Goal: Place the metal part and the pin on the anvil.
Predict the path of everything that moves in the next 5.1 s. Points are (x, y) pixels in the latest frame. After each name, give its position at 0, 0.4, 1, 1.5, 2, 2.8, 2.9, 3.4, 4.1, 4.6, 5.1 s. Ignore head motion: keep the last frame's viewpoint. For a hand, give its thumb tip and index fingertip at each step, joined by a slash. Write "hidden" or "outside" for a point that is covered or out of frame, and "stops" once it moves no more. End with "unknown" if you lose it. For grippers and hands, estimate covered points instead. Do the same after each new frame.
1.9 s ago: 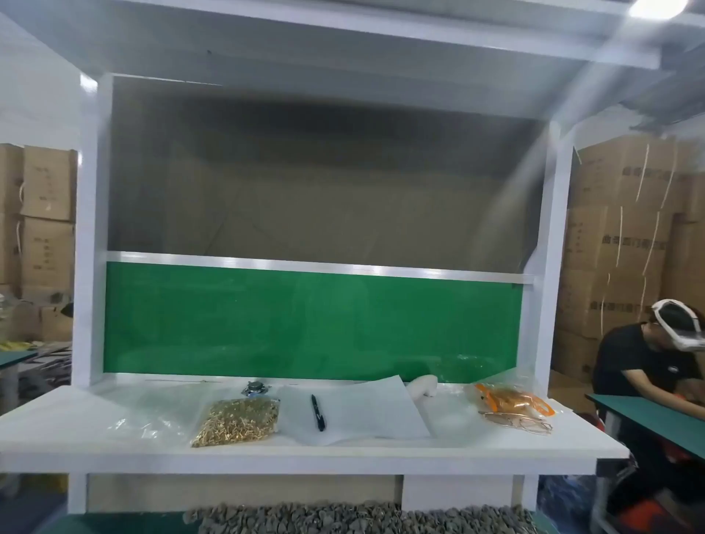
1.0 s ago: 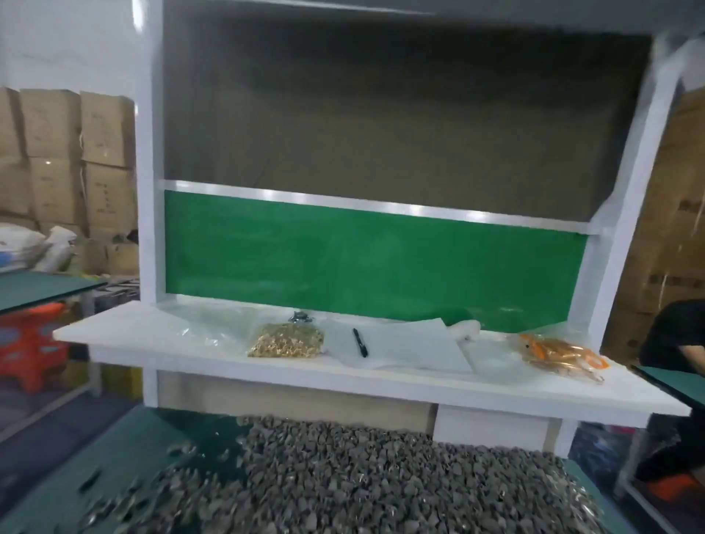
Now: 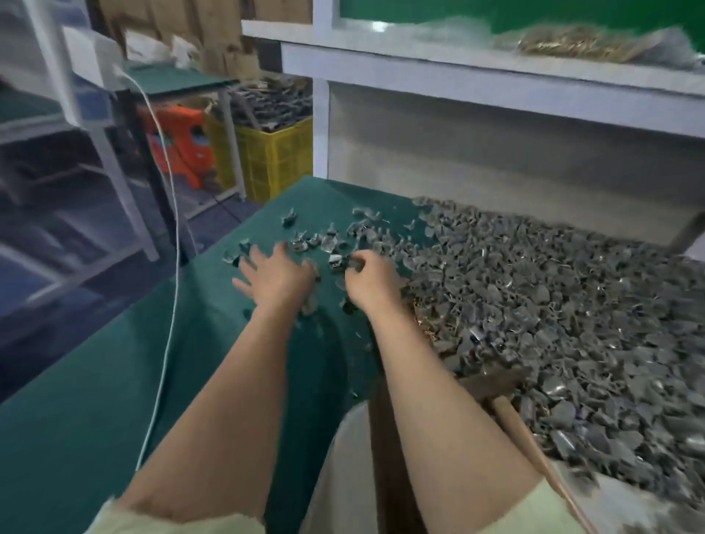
dark steel anvil block: (397, 468) (397, 468) (397, 468) (397, 468) (397, 468) (397, 468) (397, 468) (397, 468) (472, 496) (463, 525) (497, 520)
small bunch of gray metal parts: (319, 264) (325, 277) (330, 319) (349, 342) (384, 359) (335, 373) stops
small gray metal part: hidden hidden hidden hidden hidden (389, 358) (394, 358) (415, 370) (436, 389) (428, 404) (477, 434)
small brass pin: hidden hidden hidden hidden hidden hidden hidden hidden (474, 339) (493, 369) (517, 406)
left hand: (300, 262)/(282, 246) (315, 208)/(293, 193) (274, 233)/(265, 222) (330, 285)/(340, 290) (394, 308)/(406, 300) (382, 346)/(383, 344) (394, 343)/(399, 344) (405, 367)/(413, 351) (425, 385)/(431, 376) (418, 404)/(426, 395) (482, 443)/(490, 421)
right hand: (349, 267)/(350, 255) (345, 203)/(356, 193) (342, 226)/(344, 221) (355, 310)/(347, 310) (435, 340)/(432, 308) (449, 388)/(451, 395) (453, 359)/(445, 352) (432, 348)/(437, 330) (477, 340)/(469, 336) (499, 436)/(486, 427) (523, 411)/(508, 394)

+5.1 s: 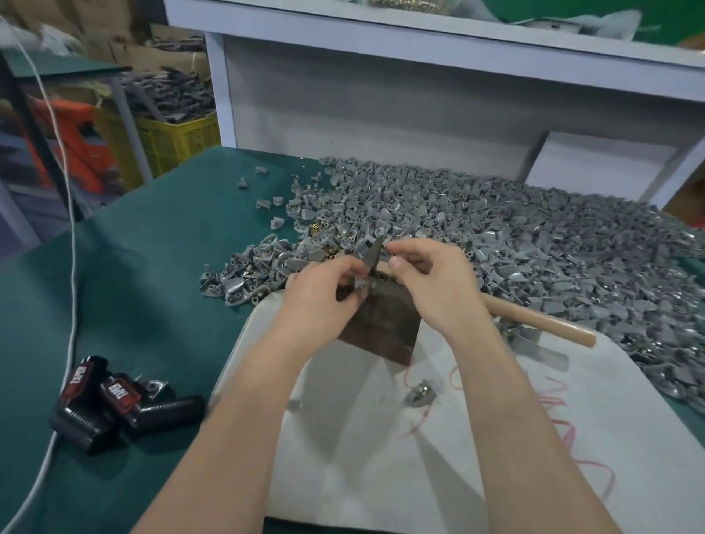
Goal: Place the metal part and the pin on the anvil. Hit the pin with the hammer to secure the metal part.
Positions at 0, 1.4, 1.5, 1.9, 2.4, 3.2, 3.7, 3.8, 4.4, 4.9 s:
wooden-handled hammer: (487, 304) (487, 304) (487, 304) (487, 304) (487, 304) (487, 304) (487, 304) (487, 304) (487, 304) (465, 301)
small brass pin: (386, 255) (364, 284) stops
left hand: (364, 288)/(370, 273) (358, 286)/(363, 282) (356, 287)/(362, 283) (355, 287)/(362, 283) (356, 287)/(363, 283) (357, 283)/(355, 284) stops
right hand: (390, 259)/(378, 247) (370, 278)/(361, 280) (369, 277)/(362, 277) (367, 278)/(362, 276) (369, 276)/(365, 279) (366, 273)/(361, 276) (362, 274)/(359, 277) (363, 274)/(360, 278) (367, 273)/(365, 281) (434, 290)/(432, 280)

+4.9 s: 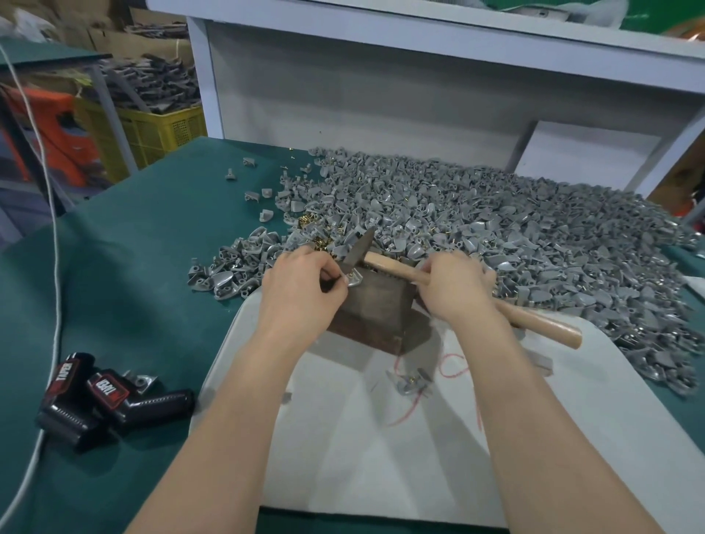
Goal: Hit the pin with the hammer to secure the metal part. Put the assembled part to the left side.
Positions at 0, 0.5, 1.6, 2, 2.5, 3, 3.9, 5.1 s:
wooden-handled hammer: (454, 291) (455, 287) (462, 265) (449, 285) (466, 314) stops
small gray metal part: (352, 277) (347, 274) (344, 271) (343, 271) (344, 263) (418, 195) hidden hidden
left hand: (342, 275)/(342, 279) (339, 270)/(337, 276) (331, 271)/(330, 282) (334, 265)/(333, 270) (338, 255)/(346, 256) (261, 238)/(269, 226) (312, 225)/(323, 228) (248, 246)/(248, 232)
right hand: (423, 280)/(422, 270) (413, 264)/(406, 244) (420, 250)/(413, 198) (419, 260)/(418, 241) (346, 258)/(340, 254) (405, 206)/(414, 184) (321, 242)/(315, 234) (306, 251)/(300, 248)

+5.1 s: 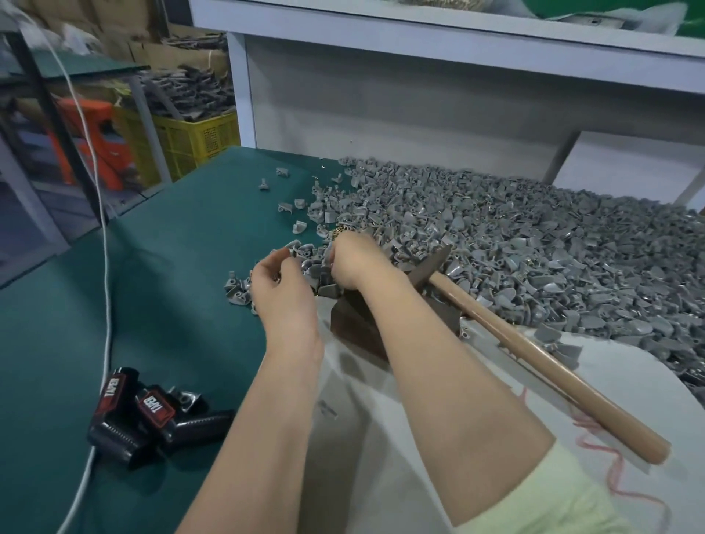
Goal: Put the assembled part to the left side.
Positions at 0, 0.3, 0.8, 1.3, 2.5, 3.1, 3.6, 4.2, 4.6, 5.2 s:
small gray metal part: hidden (336, 245) (327, 240) (318, 269) hidden hidden hidden hidden hidden hidden
small gray metal part: hidden hidden hidden hidden hidden (310, 238) (298, 248) (298, 248) (298, 246) (341, 246)
left hand: (289, 262)/(288, 248) (295, 261)/(294, 247) (314, 247)/(325, 242) (263, 271)/(260, 248) (268, 269)/(268, 249) (304, 244)/(309, 226) (292, 246)/(286, 251) (294, 244)/(293, 247) (294, 243)/(295, 248) (336, 245)/(338, 239)
right hand: (342, 266)/(334, 262) (336, 253)/(337, 260) (327, 240)/(324, 246) (314, 279)/(333, 259) (306, 267)/(304, 260) (314, 238)/(319, 229) (340, 275)/(335, 267) (323, 264)/(325, 263) (324, 276)/(320, 269) (393, 246)/(383, 237)

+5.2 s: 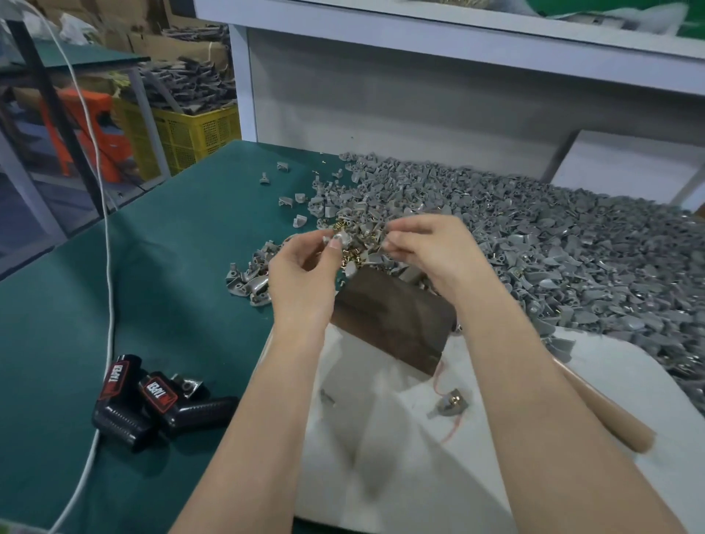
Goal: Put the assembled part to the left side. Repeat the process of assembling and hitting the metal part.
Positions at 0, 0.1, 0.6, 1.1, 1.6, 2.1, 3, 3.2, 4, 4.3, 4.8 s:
wooden-handled hammer: (567, 377) (567, 377) (567, 377) (567, 377) (567, 377) (517, 335) (524, 310) (521, 341) (509, 307) (513, 345) (509, 353)
small gray metal part: (342, 239) (376, 256) (393, 288) (384, 290) (382, 287) (392, 287) (388, 282) (382, 287) (385, 283) (384, 279) hidden
small brass pin: (384, 232) (394, 255) (400, 273) (387, 282) (389, 283) (392, 284) (388, 280) (387, 281) (385, 282) (384, 278) hidden
left hand: (336, 238)/(339, 232) (372, 252)/(377, 247) (390, 286)/(390, 283) (384, 284)/(385, 288) (383, 285)/(379, 286) (384, 284)/(386, 289) (380, 283)/(382, 287) (379, 284)/(381, 286) (373, 282)/(379, 284) (373, 271)/(376, 272) (296, 235)/(297, 219)
right hand: (392, 240)/(383, 232) (402, 261)/(392, 251) (402, 273)/(399, 271) (389, 275)/(391, 283) (390, 271)/(390, 271) (459, 297)/(470, 305) (457, 254)/(454, 217) (430, 280)/(423, 251) (462, 263)/(460, 240) (456, 287)/(463, 298) (432, 211)/(469, 176)

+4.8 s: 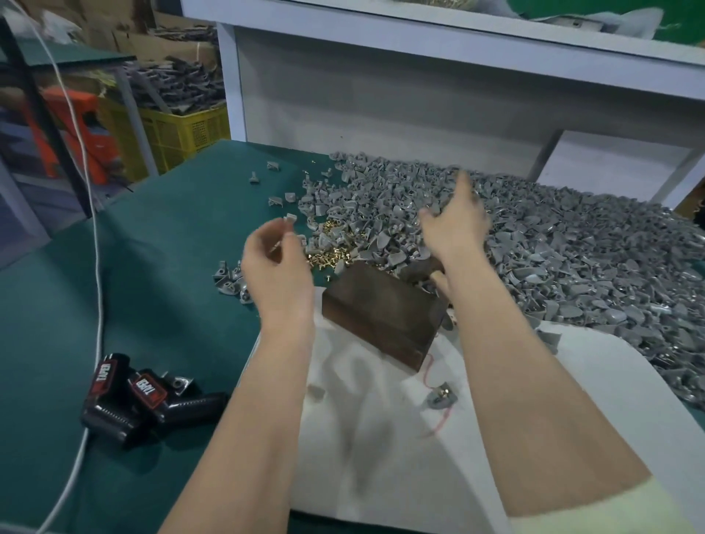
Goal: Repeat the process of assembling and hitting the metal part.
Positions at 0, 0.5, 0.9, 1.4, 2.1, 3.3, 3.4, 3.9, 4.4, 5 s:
small gray metal part: hidden hidden (318, 224) (292, 233) hidden hidden hidden hidden hidden hidden
small gray metal part: hidden hidden hidden hidden hidden (336, 240) (334, 236) (280, 237) (313, 231) (389, 267)
left hand: (287, 232)/(287, 216) (255, 251)/(251, 237) (326, 231)/(329, 223) (295, 240)/(288, 237) (242, 255)/(237, 240) (325, 239)/(329, 233) (329, 235)/(330, 229) (275, 242)/(281, 232) (314, 233)/(318, 224) (387, 271)/(391, 256)
right hand: (421, 208)/(456, 174) (305, 257)/(298, 255) (329, 228)/(331, 228) (304, 228)/(289, 229) (327, 243)/(312, 229) (352, 241)/(335, 231) (342, 237)/(334, 231) (329, 265)/(327, 254) (326, 233)/(333, 237) (397, 271)/(395, 257)

